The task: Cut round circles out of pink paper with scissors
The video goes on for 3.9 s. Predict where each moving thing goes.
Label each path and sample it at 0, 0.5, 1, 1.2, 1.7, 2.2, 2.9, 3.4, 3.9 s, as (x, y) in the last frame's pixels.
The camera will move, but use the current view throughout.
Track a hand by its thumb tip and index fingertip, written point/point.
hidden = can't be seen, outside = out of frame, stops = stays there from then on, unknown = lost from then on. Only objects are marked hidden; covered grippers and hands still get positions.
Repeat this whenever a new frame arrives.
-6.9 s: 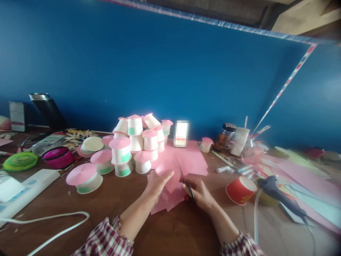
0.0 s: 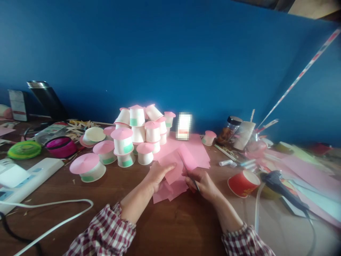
black-handled scissors: (189, 176) (189, 176) (189, 176) (190, 176) (189, 176) (190, 177) (197, 168) (199, 166) (205, 165)
pink paper piece: (173, 166) (173, 166) (173, 166) (173, 166) (173, 165) (173, 166) (176, 174) (181, 183) hidden
left hand: (176, 162)/(172, 162) (178, 162)/(174, 162) (177, 162)/(174, 162) (178, 162)/(175, 161) (178, 163)/(174, 161) (178, 163)/(176, 161) (182, 171)/(182, 166) (188, 179)/(187, 175) unknown
right hand: (185, 178)/(182, 176) (185, 178)/(183, 177) (185, 177)/(183, 177) (185, 177)/(182, 177) (185, 178)/(182, 178) (186, 179)/(183, 180) (191, 169)/(189, 166) (192, 171)/(192, 163) (199, 161)/(201, 158)

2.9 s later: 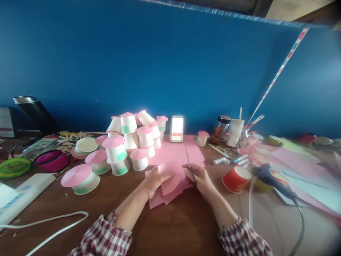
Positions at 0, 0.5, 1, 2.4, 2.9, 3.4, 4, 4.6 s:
black-handled scissors: (190, 169) (192, 167) (199, 165) (195, 165) stops
pink paper piece: (170, 177) (175, 186) hidden (175, 168) stops
left hand: (175, 173)/(176, 168) (181, 181)/(182, 177) unknown
right hand: (185, 170)/(183, 168) (186, 172)/(185, 164) (192, 162)/(194, 158) (187, 164)/(191, 160) stops

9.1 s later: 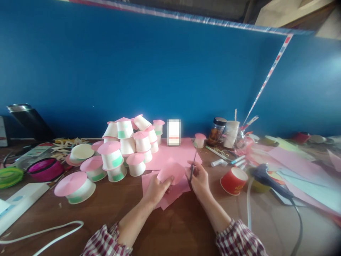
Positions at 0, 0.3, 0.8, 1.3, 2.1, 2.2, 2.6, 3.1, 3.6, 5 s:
black-handled scissors: (193, 168) (193, 167) (186, 170) (173, 179) (175, 176) stops
pink paper piece: (172, 172) (172, 172) (162, 165) (160, 165) (162, 165) stops
left hand: (173, 176)/(172, 181) (173, 175)/(172, 181) (164, 167)/(164, 173) (161, 166)/(160, 171) (165, 169)/(165, 176) stops
right hand: (185, 168)/(187, 163) (185, 167)/(187, 163) (180, 171)/(179, 168) (168, 181)/(167, 179) (169, 180)/(167, 178) stops

